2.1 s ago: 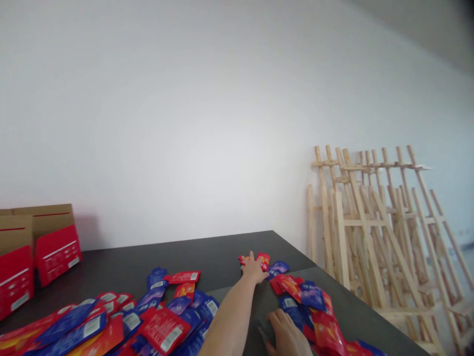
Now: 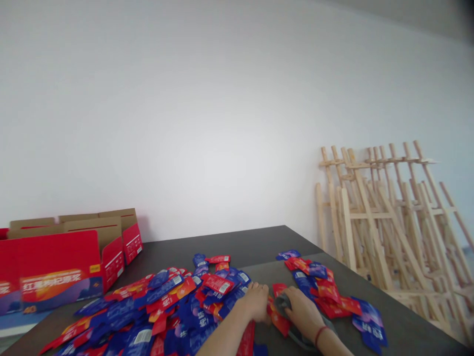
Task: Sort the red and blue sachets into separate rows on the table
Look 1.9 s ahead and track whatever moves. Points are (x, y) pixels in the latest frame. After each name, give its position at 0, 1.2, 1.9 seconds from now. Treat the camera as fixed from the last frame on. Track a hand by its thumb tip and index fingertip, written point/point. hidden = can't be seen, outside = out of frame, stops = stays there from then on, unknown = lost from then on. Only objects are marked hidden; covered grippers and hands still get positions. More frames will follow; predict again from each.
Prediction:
grey cloth: (287, 311) (270, 313) (277, 302)
red sachet: (277, 316) (266, 323) (262, 300)
left hand: (273, 330)/(268, 294) (260, 322)/(268, 321) (253, 305)/(258, 302)
right hand: (289, 307)/(281, 299) (280, 314)/(272, 301) (278, 288)/(275, 283)

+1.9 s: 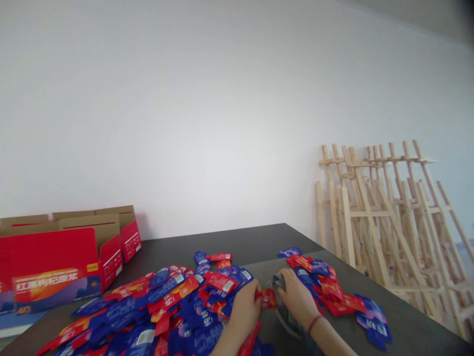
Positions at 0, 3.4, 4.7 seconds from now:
grey cloth: (282, 300) (266, 300) (295, 283)
red sachet: (267, 298) (194, 295) (194, 295)
right hand: (283, 286)/(280, 281) (273, 298)/(263, 285) (291, 268)/(287, 263)

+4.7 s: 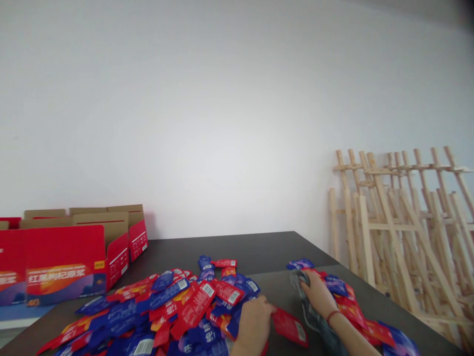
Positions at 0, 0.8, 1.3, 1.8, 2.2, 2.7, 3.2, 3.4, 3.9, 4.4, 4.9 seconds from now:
grey cloth: (305, 300) (298, 313) (293, 322) (303, 333) (323, 325) (288, 314) (280, 318) (281, 324) (292, 317) (311, 322) (278, 329)
red sachet: (289, 326) (219, 287) (206, 300) (202, 311) stops
blue sachet: hidden hidden hidden (287, 321) (300, 324) (275, 300) (278, 324) (280, 335) (283, 324) (290, 324) (264, 306)
left hand: (268, 313)/(277, 318) (242, 294)/(249, 300) (174, 318)/(192, 309) (282, 333)/(281, 320) (291, 350)/(291, 334) (287, 312)/(288, 306) (273, 323)/(277, 316) (268, 328)/(274, 315) (274, 330)/(277, 317) (268, 324)/(273, 314) (272, 324)/(275, 332)

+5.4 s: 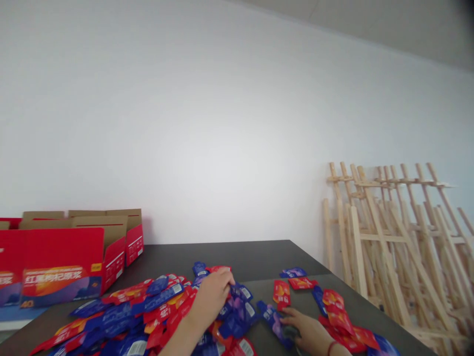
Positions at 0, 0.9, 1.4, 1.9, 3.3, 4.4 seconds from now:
grey cloth: (292, 333) (289, 324) (284, 312) (272, 325) (310, 314) (287, 327)
blue sachet: (231, 292) (184, 305) stops
blue sachet: (274, 322) (277, 341) (275, 314) hidden (276, 303) (197, 282)
red sachet: (281, 293) (281, 293) (281, 293) (281, 293) (281, 293) (284, 311)
left hand: (225, 285)/(234, 289) (264, 349)/(265, 320) (272, 337)/(271, 313) unknown
right hand: (301, 342)/(281, 324) (293, 336)/(282, 306) (290, 307)/(283, 290) (278, 333)/(268, 311) (313, 310)/(308, 303) (293, 333)/(280, 325)

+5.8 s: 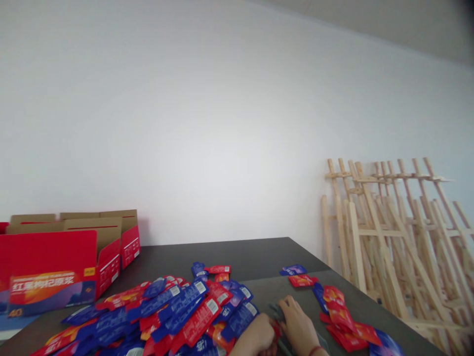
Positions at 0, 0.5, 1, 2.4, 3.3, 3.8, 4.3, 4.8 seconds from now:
grey cloth: (278, 320) (297, 313) (298, 317) (292, 300) (297, 324) (292, 312) (275, 324) (286, 313)
red sachet: (276, 329) (282, 323) (279, 311) (172, 299) (172, 307) stops
red sachet: (302, 281) (302, 281) (302, 281) (295, 280) (286, 318) (289, 338) (272, 339) (280, 332)
left hand: (286, 340)/(288, 355) (284, 334)/(278, 351) (274, 312)/(277, 315) (145, 310)/(149, 311) (286, 335)/(285, 321) (282, 339)/(285, 318) (281, 329)/(282, 329) (275, 335)/(282, 344)
right hand: (288, 324)/(277, 310) (300, 311)/(292, 301) (305, 317)/(298, 305) (289, 296)/(282, 287) (296, 313)/(289, 316) (302, 308)/(292, 297) (281, 330)/(268, 314) (289, 315)/(279, 305)

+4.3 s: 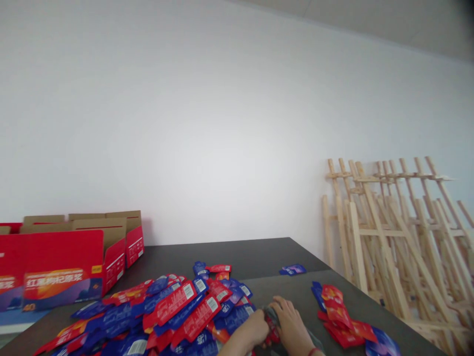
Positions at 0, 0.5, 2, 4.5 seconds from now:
grey cloth: (273, 320) (285, 310) (292, 309) (291, 321)
red sachet: (270, 334) (279, 328) (283, 327) hidden
left hand: (279, 325)/(280, 325) (273, 331)/(280, 339) (265, 323)/(266, 326) (284, 274)/(282, 267)
right hand: (279, 326)/(267, 310) (287, 312)/(278, 302) (294, 307)/(288, 303) (298, 325)/(291, 319)

